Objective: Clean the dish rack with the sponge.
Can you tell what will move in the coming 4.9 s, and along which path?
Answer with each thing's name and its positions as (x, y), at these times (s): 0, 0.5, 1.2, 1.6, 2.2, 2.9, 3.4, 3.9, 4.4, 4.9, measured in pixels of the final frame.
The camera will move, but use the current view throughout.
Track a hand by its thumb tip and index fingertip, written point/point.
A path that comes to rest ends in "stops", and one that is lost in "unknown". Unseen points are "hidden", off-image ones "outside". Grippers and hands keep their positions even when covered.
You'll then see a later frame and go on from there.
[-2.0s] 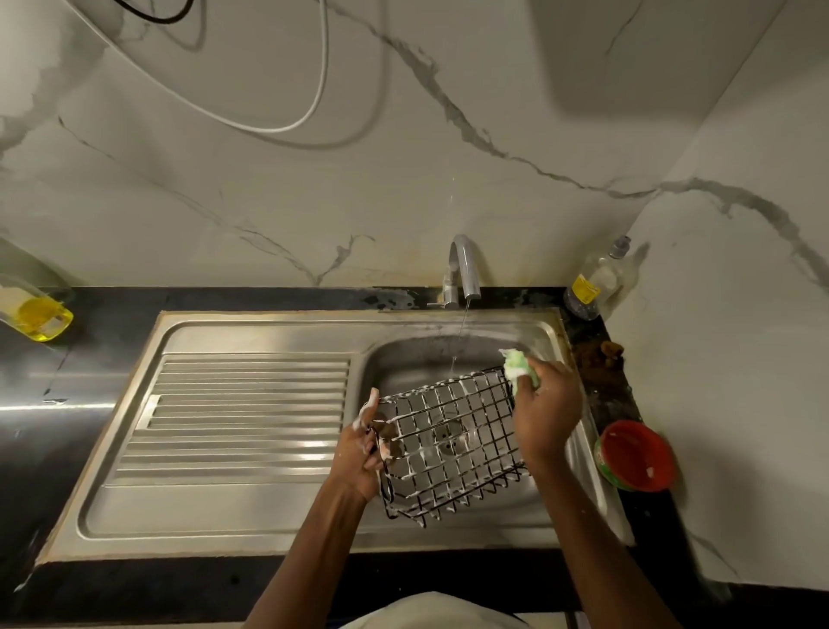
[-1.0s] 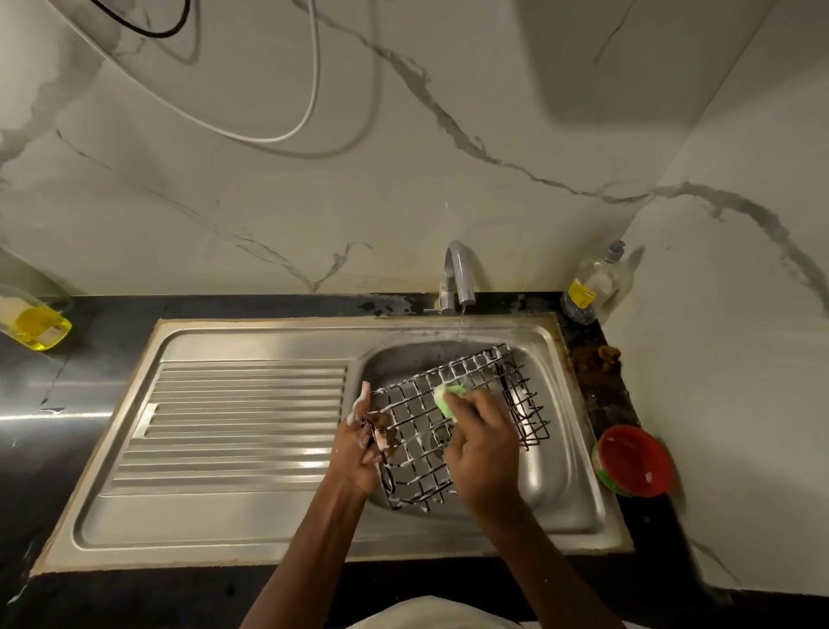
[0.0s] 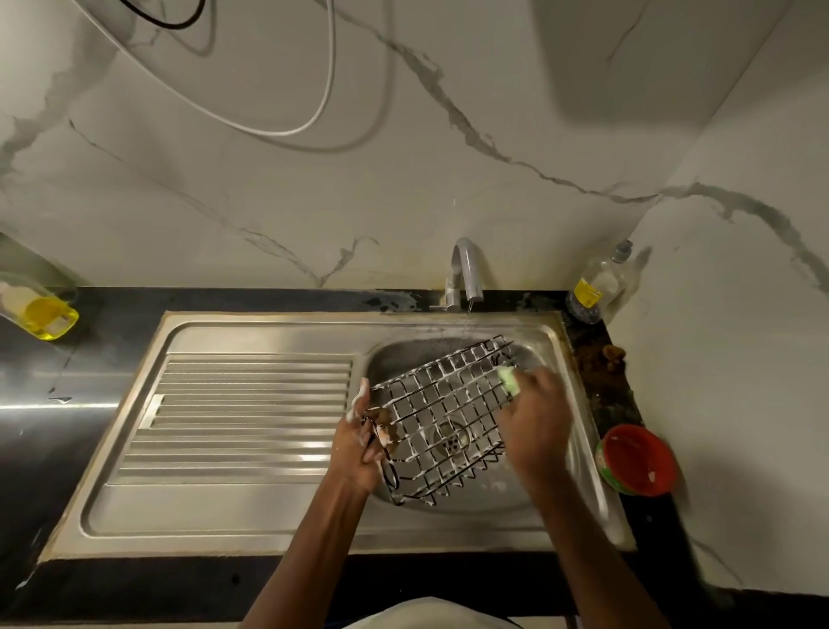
black wire dish rack: (451, 420) (453, 416) (447, 412) (450, 405) (451, 408) (452, 408) (460, 407) (457, 415) (460, 413) (425, 414)
green sponge: (509, 381) (539, 379) (477, 419) (481, 421) (516, 397) (534, 382) (477, 396) (469, 417) (477, 425) (634, 451)
left hand: (369, 385)/(378, 419) (367, 387)/(373, 411) (367, 382)/(373, 406) (367, 384)/(380, 387) (372, 381)/(378, 399) (371, 384)/(379, 395) (373, 382)/(381, 420) (374, 381)/(382, 412) (374, 386)/(388, 396) (354, 383)/(364, 402)
right hand: (509, 407)/(513, 380) (535, 405)/(540, 382) (497, 431)/(485, 409) (503, 434)/(490, 406) (501, 403)/(507, 384) (535, 406)/(530, 381) (490, 417)/(481, 389) (472, 443)/(461, 417) (480, 440)/(478, 418) (637, 446)/(646, 444)

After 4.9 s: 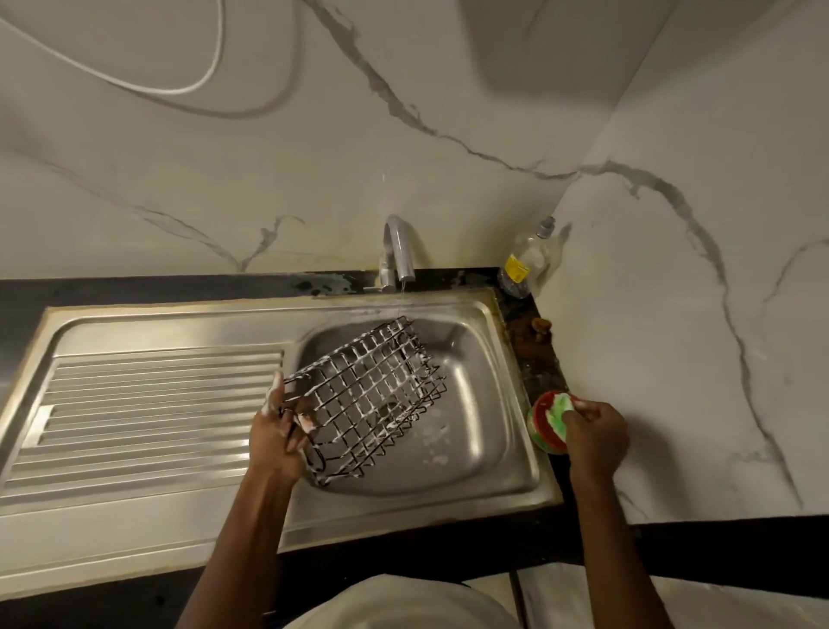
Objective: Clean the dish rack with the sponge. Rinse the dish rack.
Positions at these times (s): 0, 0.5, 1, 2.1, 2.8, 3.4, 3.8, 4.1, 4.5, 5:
black wire dish rack: (361, 399) (346, 412) (338, 412) (345, 395) (364, 394) (386, 379) (408, 363) (411, 345) (391, 365) (401, 352)
left hand: (281, 374)/(294, 393) (267, 391)/(286, 394) (266, 398)/(282, 397) (276, 374)/(290, 371) (309, 360)/(322, 372) (369, 328)/(377, 344) (417, 301)/(411, 316) (420, 288)/(415, 306) (403, 309)/(399, 323) (405, 289)/(402, 296)
right hand: (562, 410)/(570, 407) (473, 380)/(473, 375) (392, 305)/(395, 299) (399, 291)/(393, 301) (390, 303)/(387, 296) (401, 313)/(398, 319) (418, 314)/(417, 314) (429, 306)/(429, 305) (407, 322)/(407, 323) (423, 317)/(422, 322)

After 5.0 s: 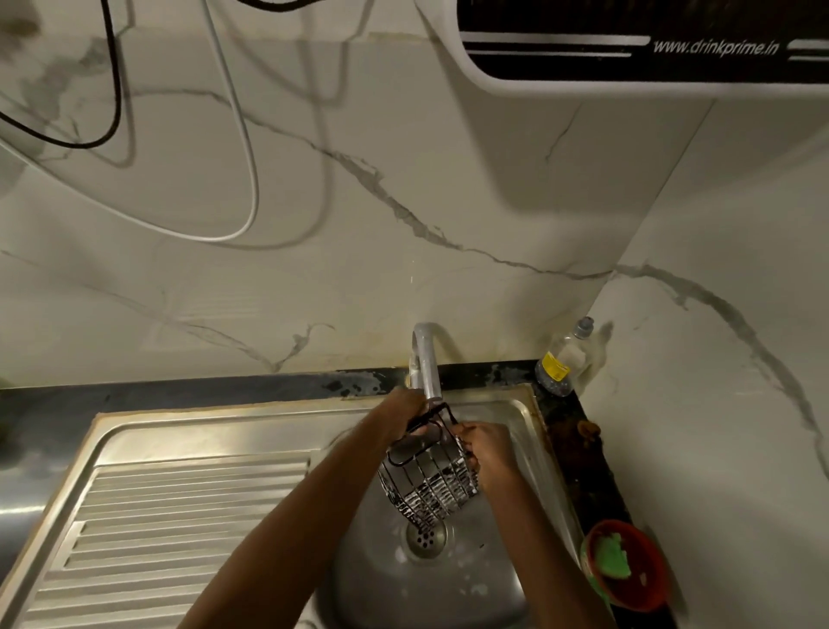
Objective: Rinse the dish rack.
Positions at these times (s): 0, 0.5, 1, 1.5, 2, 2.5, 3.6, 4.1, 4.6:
black wire dish rack: (430, 471) (458, 484) (463, 474) (433, 471) (416, 473) (460, 466) (407, 471) (411, 473) (405, 479)
left hand: (433, 399)/(431, 404) (425, 380)/(444, 389) (435, 408)/(437, 420) (390, 421)/(403, 425) (377, 426)/(382, 426) (419, 412)/(425, 415) (399, 422)/(401, 437) (395, 405)/(401, 441) (399, 414)/(410, 435)
right hand: (453, 430)/(453, 436) (493, 456)/(488, 453) (510, 455)/(501, 451) (482, 444)/(475, 440) (463, 443)/(457, 438) (506, 440)/(502, 439) (446, 433)/(439, 430) (418, 427)/(422, 424) (413, 418)/(410, 431)

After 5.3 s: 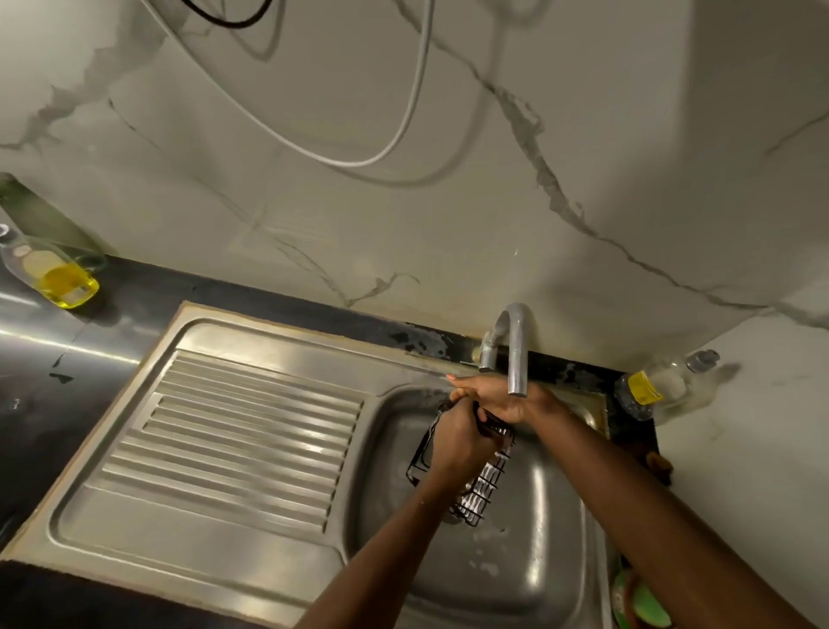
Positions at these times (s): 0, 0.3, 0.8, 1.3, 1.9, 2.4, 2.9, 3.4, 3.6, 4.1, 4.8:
black wire dish rack: (462, 467) (459, 468) (454, 469) (457, 467) (468, 475) (442, 455) (445, 460) (435, 458) (443, 454) (440, 447) (480, 466)
left hand: (501, 435)/(487, 414) (505, 440)/(490, 423) (495, 441)/(488, 424) (505, 439)/(491, 418) (509, 469)/(502, 433) (482, 425)/(474, 403) (492, 420)/(477, 398) (487, 430)/(472, 407) (478, 427)/(467, 409) (489, 409)/(466, 416) (504, 369)/(482, 407)
right hand: (441, 383)/(454, 400) (457, 381)/(464, 419) (444, 380)/(455, 424) (478, 393)/(475, 404) (492, 400)/(475, 422) (452, 385)/(441, 408) (468, 385)/(467, 393) (482, 377)/(458, 398) (458, 377)/(442, 410) (475, 404)/(460, 418) (471, 404)/(465, 412)

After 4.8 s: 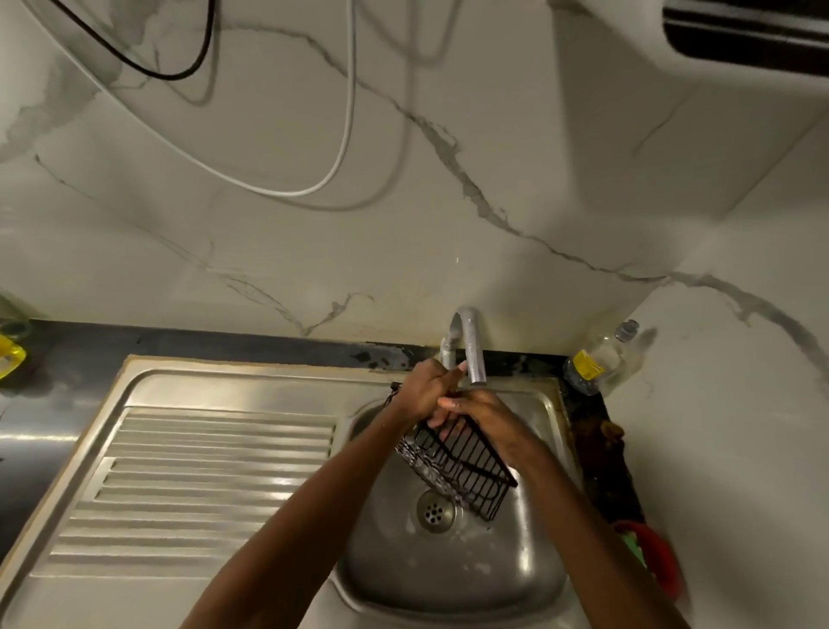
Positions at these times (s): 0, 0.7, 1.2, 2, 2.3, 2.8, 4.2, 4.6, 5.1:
black wire dish rack: (456, 458) (451, 481) (480, 499) (454, 499) (459, 502) (477, 486) (498, 465) (503, 470) (483, 468)
left hand: (462, 364)/(448, 404) (467, 386)/(464, 408) (484, 401)/(479, 411) (486, 384)/(477, 420) (481, 382)/(477, 419) (490, 385)/(472, 406) (495, 390)/(496, 423) (488, 402)/(479, 423) (489, 384)/(485, 417)
right hand: (438, 401)/(434, 411) (470, 392)/(458, 397) (501, 421)/(499, 434) (477, 397)/(467, 405) (475, 402)/(466, 405) (494, 399)/(478, 405) (510, 392)/(498, 407) (508, 392)/(501, 414) (479, 399)/(466, 406)

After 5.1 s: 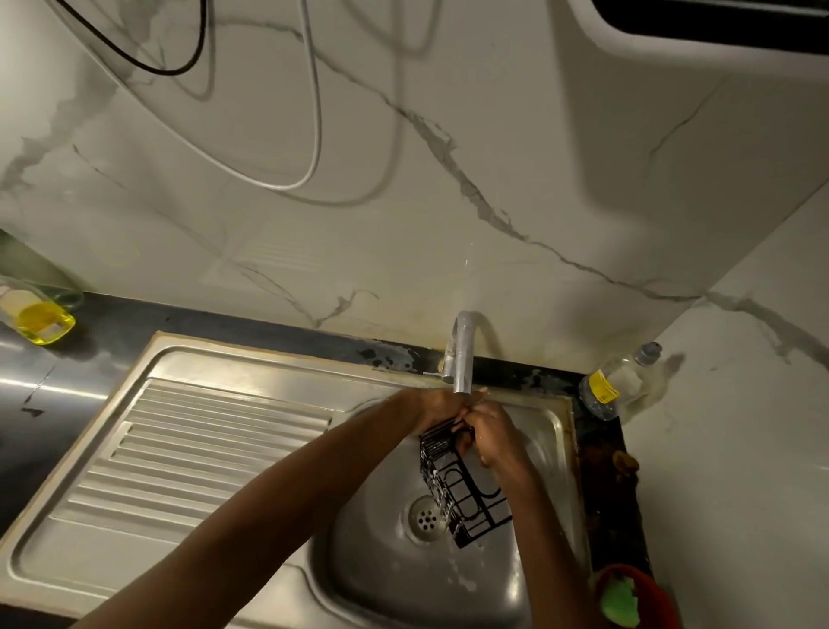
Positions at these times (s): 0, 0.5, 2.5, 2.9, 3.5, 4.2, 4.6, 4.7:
black wire dish rack: (464, 482) (466, 480) (463, 487) (480, 474) (492, 475) (498, 482) (491, 511) (481, 504)
right hand: (468, 410)/(453, 416) (479, 409)/(466, 425) (477, 406)/(459, 418) (487, 411)/(478, 420) (511, 406)/(499, 412) (549, 456)/(534, 481) (500, 441)/(488, 461) (495, 424)/(484, 453)

